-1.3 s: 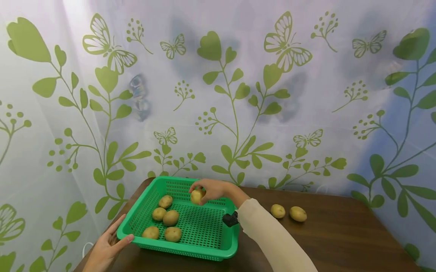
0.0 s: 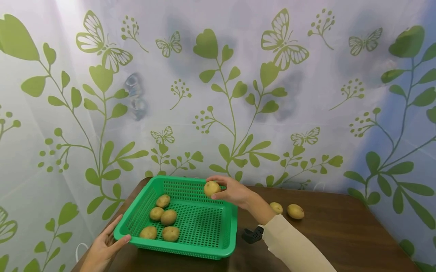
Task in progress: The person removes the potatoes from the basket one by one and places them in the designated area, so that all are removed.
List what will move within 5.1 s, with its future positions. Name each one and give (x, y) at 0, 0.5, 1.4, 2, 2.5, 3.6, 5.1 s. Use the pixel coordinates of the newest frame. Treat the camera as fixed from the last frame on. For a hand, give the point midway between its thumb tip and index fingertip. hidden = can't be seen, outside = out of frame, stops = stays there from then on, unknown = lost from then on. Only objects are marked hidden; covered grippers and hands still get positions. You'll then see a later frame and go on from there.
pale yellow potato: (212, 189) (224, 188) (239, 192) (251, 192) (266, 192) (298, 201) (313, 212)
right hand: (211, 191) (222, 188) (238, 193) (250, 193) (265, 193) (299, 201) (315, 213)

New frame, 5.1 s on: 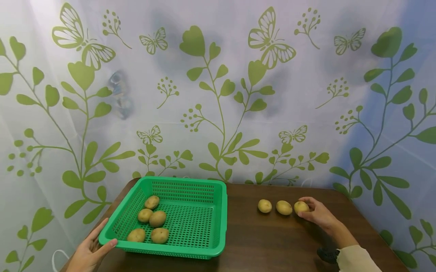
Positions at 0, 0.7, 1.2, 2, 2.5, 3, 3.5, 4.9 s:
right hand: (303, 209) (304, 208) (306, 208) (309, 204) (299, 199) (283, 195) (273, 193) (244, 191)

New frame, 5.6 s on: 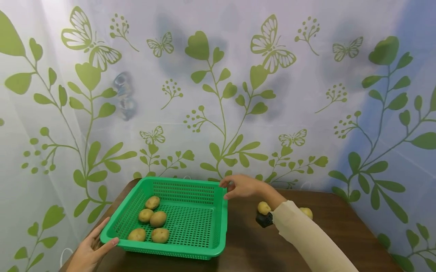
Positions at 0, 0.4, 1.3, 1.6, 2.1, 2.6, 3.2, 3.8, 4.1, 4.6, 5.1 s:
brownish oval potato: (158, 219) (158, 219) (158, 219) (158, 219) (157, 218) (159, 219) (158, 206) (159, 199) (157, 201) (165, 194) (179, 196)
right hand: (224, 193) (208, 196) (171, 205) (160, 209) (157, 215) (159, 220) (159, 205) (160, 198) (159, 199) (166, 195) (179, 196)

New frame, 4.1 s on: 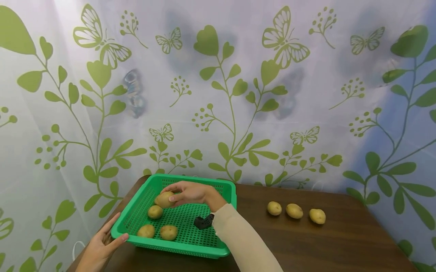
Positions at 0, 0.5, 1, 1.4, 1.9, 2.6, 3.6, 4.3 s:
brownish oval potato: (166, 199) (174, 193) (188, 195) (196, 195) (205, 194) (225, 195) (251, 199) (266, 200)
right hand: (168, 197) (175, 193) (188, 194) (196, 195) (206, 193) (226, 194) (252, 198) (268, 198)

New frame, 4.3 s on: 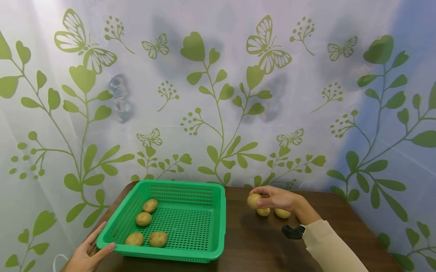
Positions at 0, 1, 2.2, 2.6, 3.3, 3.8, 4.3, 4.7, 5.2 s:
brownish oval potato: (255, 201) (277, 202) (310, 205) (320, 209) (320, 217) stops
right hand: (256, 199) (278, 200) (314, 203) (324, 208) (324, 215) (325, 214) (327, 214) (329, 210) (323, 204)

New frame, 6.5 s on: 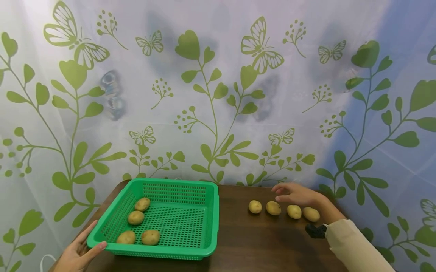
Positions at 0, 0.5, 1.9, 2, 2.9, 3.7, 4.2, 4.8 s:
right hand: (277, 196) (267, 198) (239, 199) (237, 198) (204, 198) (181, 205) (159, 215) (150, 233)

